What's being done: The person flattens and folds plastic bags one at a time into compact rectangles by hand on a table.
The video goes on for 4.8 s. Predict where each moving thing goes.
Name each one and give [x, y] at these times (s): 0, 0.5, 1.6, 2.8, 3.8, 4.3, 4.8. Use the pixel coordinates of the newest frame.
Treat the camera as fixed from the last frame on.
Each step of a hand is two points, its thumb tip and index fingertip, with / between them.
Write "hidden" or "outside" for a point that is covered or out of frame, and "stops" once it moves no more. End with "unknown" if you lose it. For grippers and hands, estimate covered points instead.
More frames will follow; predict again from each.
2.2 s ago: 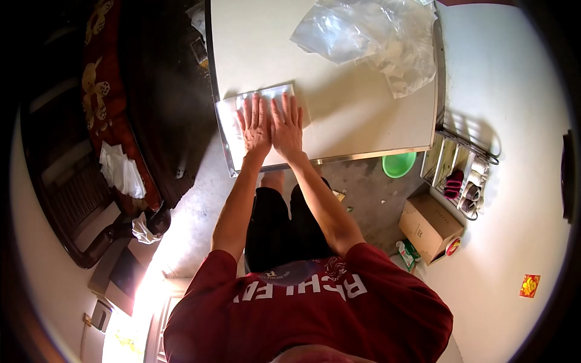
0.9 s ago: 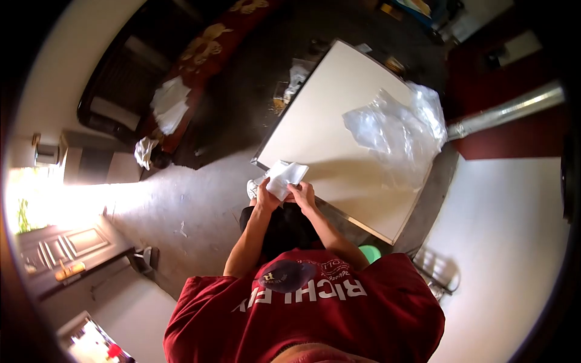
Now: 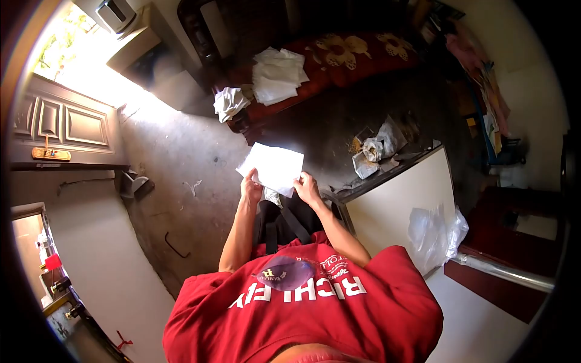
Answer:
folded white plastic bag bundle: [273, 168] [275, 127] [276, 87] stops
left hand: [253, 169]/[256, 167] [257, 119]/[258, 120] [271, 90]/[275, 92] [323, 224]/[320, 226] [372, 261]/[368, 262] [387, 260]/[382, 260] [393, 262]/[389, 259]
right hand: [293, 179]/[297, 179] [302, 120]/[308, 114] [301, 90]/[305, 89] [319, 252]/[318, 249] [363, 281]/[361, 279] [377, 276]/[377, 275] [393, 279]/[393, 277]

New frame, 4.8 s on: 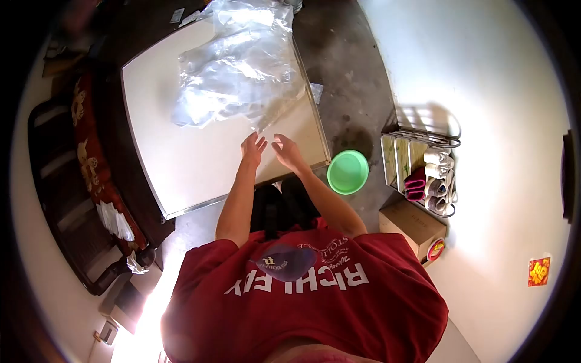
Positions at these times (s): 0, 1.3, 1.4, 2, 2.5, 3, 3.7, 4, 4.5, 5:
clear plastic bag: [275, 102] [254, 145] [246, 148] [226, 162] [191, 172] [190, 175] [185, 176] [185, 179] [185, 174] [179, 172]
left hand: [254, 132]/[255, 132] [223, 181]/[231, 181] [217, 185]/[224, 186] [211, 184]/[214, 183] [179, 187]/[180, 190] [162, 200]/[161, 201] [179, 180]/[164, 169] [199, 191]/[191, 174] [222, 175]/[217, 162] [259, 141]/[254, 125]
right hand: [273, 143]/[276, 137] [280, 138]/[274, 139] [273, 145]/[271, 143] [235, 179]/[235, 184] [221, 183]/[225, 176] [228, 191]/[223, 176] [232, 171]/[232, 155] [232, 183]/[232, 167] [240, 166]/[241, 154] [278, 113]/[276, 112]

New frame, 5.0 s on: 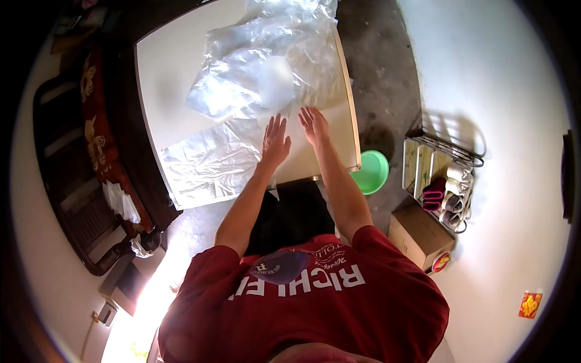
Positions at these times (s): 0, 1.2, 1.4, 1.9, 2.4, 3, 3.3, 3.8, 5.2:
clear plastic bag: [295, 83] [282, 129] [261, 139] [210, 171] [208, 170] [210, 162] [213, 168] [218, 168] [209, 153]
left hand: [288, 137]/[285, 119] [261, 129]/[269, 138] [225, 152]/[233, 149] [176, 186]/[182, 184] [177, 194]/[181, 189] [175, 189]/[180, 184] [163, 186]/[168, 182] [167, 187]/[172, 182] [163, 191]/[165, 184]
right hand: [311, 108]/[309, 106] [309, 155]/[304, 156] [288, 166]/[286, 168] [235, 182]/[238, 191] [230, 179]/[229, 179] [238, 172]/[243, 172] [238, 167]/[243, 167] [251, 166]/[253, 169] [249, 156]/[248, 157]

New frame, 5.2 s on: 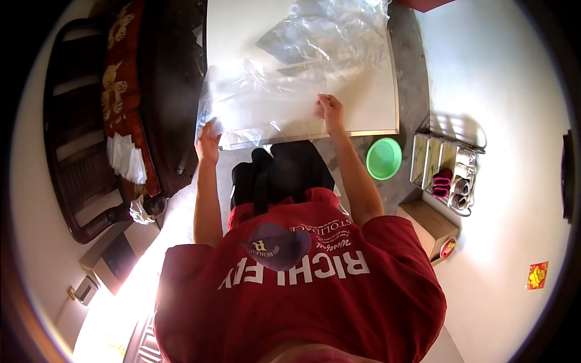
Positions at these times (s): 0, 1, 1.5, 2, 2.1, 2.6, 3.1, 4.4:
clear plastic bag: [261, 100] [270, 113] [272, 110] [276, 105] [276, 105] [271, 105] [266, 112] [267, 117]
left hand: [206, 125]/[209, 120] [225, 144]/[225, 147] [236, 101]/[228, 91] [252, 99]/[244, 83] [259, 104]/[255, 87] [237, 110]/[223, 98] [223, 127]/[217, 130] [218, 140]/[217, 144]
right hand: [322, 96]/[317, 97] [321, 117]/[328, 122] [311, 86]/[321, 84] [318, 79]/[323, 83] [320, 80]/[324, 84] [318, 90]/[327, 90] [316, 107]/[319, 111] [316, 114]/[320, 114]

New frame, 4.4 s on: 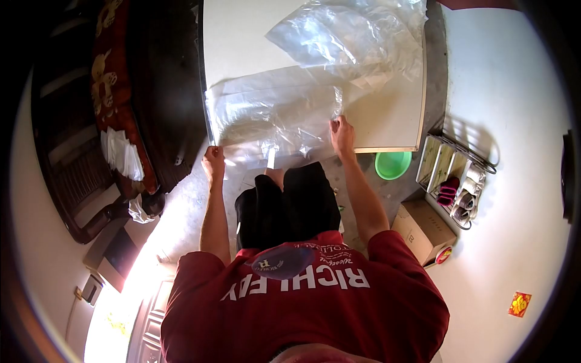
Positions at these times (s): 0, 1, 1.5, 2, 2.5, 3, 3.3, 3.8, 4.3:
left hand: [218, 145]/[217, 149] [215, 134]/[215, 136] [219, 133]/[216, 135] [221, 137]/[212, 135] [244, 126]/[236, 113] [234, 92]/[230, 87] [230, 91]/[228, 91] [266, 109]/[261, 90] [260, 107]/[256, 88]
right hand: [331, 121]/[336, 121] [335, 102]/[339, 105] [335, 120]/[345, 116] [336, 131]/[345, 126] [322, 102]/[329, 94] [302, 83]/[302, 78] [303, 80]/[304, 78] stops

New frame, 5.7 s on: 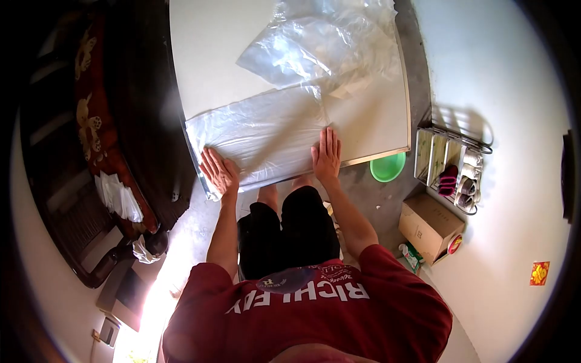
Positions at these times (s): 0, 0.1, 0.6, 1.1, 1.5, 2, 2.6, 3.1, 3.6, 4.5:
clear plastic bag: [350, 56] [350, 56] [350, 56] [350, 56] [347, 62] [362, 64] [385, 85] [405, 108] [389, 117] [234, 136]
left hand: [226, 160]/[210, 149] [225, 156]/[208, 146] [221, 135]/[202, 124] [304, 150]/[303, 127] [305, 148]/[302, 129] [335, 105]/[334, 107] [370, 95]/[373, 97] [395, 109]/[401, 112] [325, 79]/[338, 74] [192, 185]/[196, 178]
right hand: [313, 148]/[322, 130] [312, 145]/[324, 127] [308, 126]/[315, 107] [351, 100]/[364, 90] [347, 91]/[353, 92] [372, 93]/[369, 96] [406, 129]/[399, 127] [412, 151]/[409, 146] [392, 163]/[388, 160] [303, 151]/[305, 147]

